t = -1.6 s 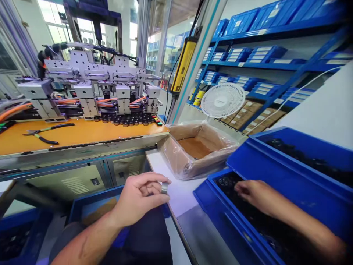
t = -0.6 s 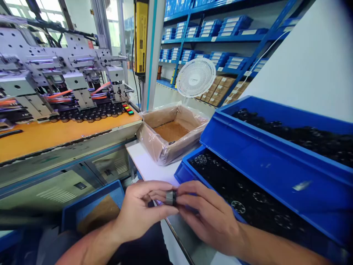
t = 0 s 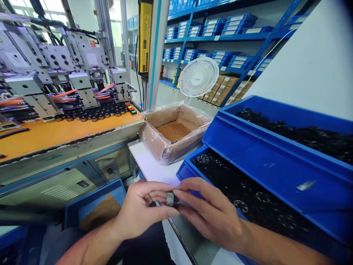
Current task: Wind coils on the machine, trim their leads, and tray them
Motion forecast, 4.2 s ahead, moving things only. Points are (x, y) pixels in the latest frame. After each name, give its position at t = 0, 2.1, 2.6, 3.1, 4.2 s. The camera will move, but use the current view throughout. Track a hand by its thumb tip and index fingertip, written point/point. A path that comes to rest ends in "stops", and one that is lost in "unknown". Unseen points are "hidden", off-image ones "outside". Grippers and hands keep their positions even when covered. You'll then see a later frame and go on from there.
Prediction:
silver metal stator core: (170, 199) (143, 181) (142, 184) (153, 189) (166, 200)
black plastic end cap: (175, 199) (140, 181) (139, 184) (150, 189) (162, 200)
left hand: (180, 218)/(176, 189) (152, 192)/(149, 175) (151, 195)/(149, 177) (161, 204)/(160, 183) (179, 219)/(170, 192)

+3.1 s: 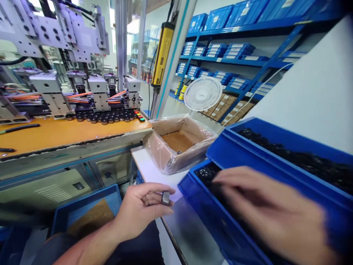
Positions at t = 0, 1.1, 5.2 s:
silver metal stator core: (165, 198) (180, 211) hidden
black plastic end cap: (162, 198) (176, 210) hidden
left hand: (174, 215)/(172, 192) (193, 232)/(185, 203) (171, 173)/(171, 163)

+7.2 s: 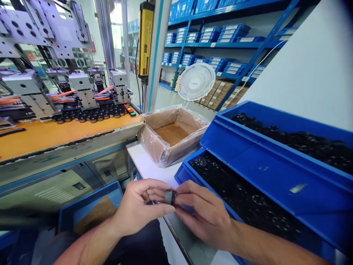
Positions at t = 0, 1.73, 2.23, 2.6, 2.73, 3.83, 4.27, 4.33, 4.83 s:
silver metal stator core: (169, 197) (144, 189) (142, 182) (146, 184) (156, 190) (166, 201) (173, 209) (173, 211) (173, 199)
black plastic end cap: (174, 197) (142, 186) (140, 182) (143, 184) (153, 189) (162, 200) hidden hidden hidden
black plastic end cap: hidden hidden hidden hidden hidden (171, 203) (174, 205) (174, 207) (175, 195)
left hand: (176, 213)/(172, 188) (153, 201)/(147, 184) (152, 195)/(151, 178) (155, 198)/(152, 179) (166, 204)/(163, 184) (175, 221)/(171, 191) (184, 224)/(182, 200) (181, 222)/(180, 203) (180, 214)/(176, 187)

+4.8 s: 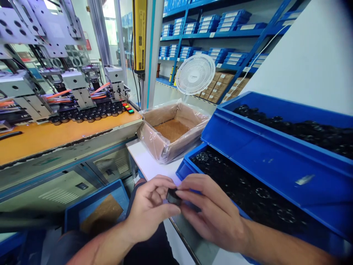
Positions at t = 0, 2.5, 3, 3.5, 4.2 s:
silver metal stator core: hidden hidden hidden (166, 120) (152, 194)

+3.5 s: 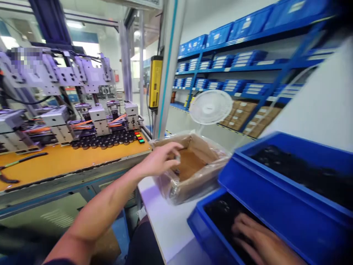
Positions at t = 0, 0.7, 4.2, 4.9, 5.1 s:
silver metal stator core: (178, 157) (151, 262) (148, 246) outside outside
black plastic end cap: hidden outside (144, 245) outside outside
left hand: (181, 163)/(186, 150) outside/(158, 260) outside/(154, 237) outside/(175, 261) outside/(174, 262)
right hand: (235, 232)/(234, 240) outside unknown

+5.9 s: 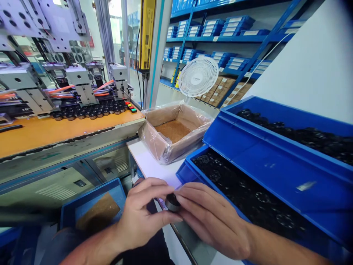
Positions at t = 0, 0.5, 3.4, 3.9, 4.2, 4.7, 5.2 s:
silver metal stator core: (172, 205) (173, 196) hidden hidden hidden hidden hidden
silver metal stator core: hidden hidden hidden hidden (174, 138) (149, 182) (162, 198)
black plastic end cap: (173, 199) (175, 192) hidden hidden hidden hidden hidden
black plastic end cap: hidden hidden hidden hidden hidden (168, 189) (170, 199)
left hand: (182, 220)/(177, 193) (175, 202)/(176, 182) unknown

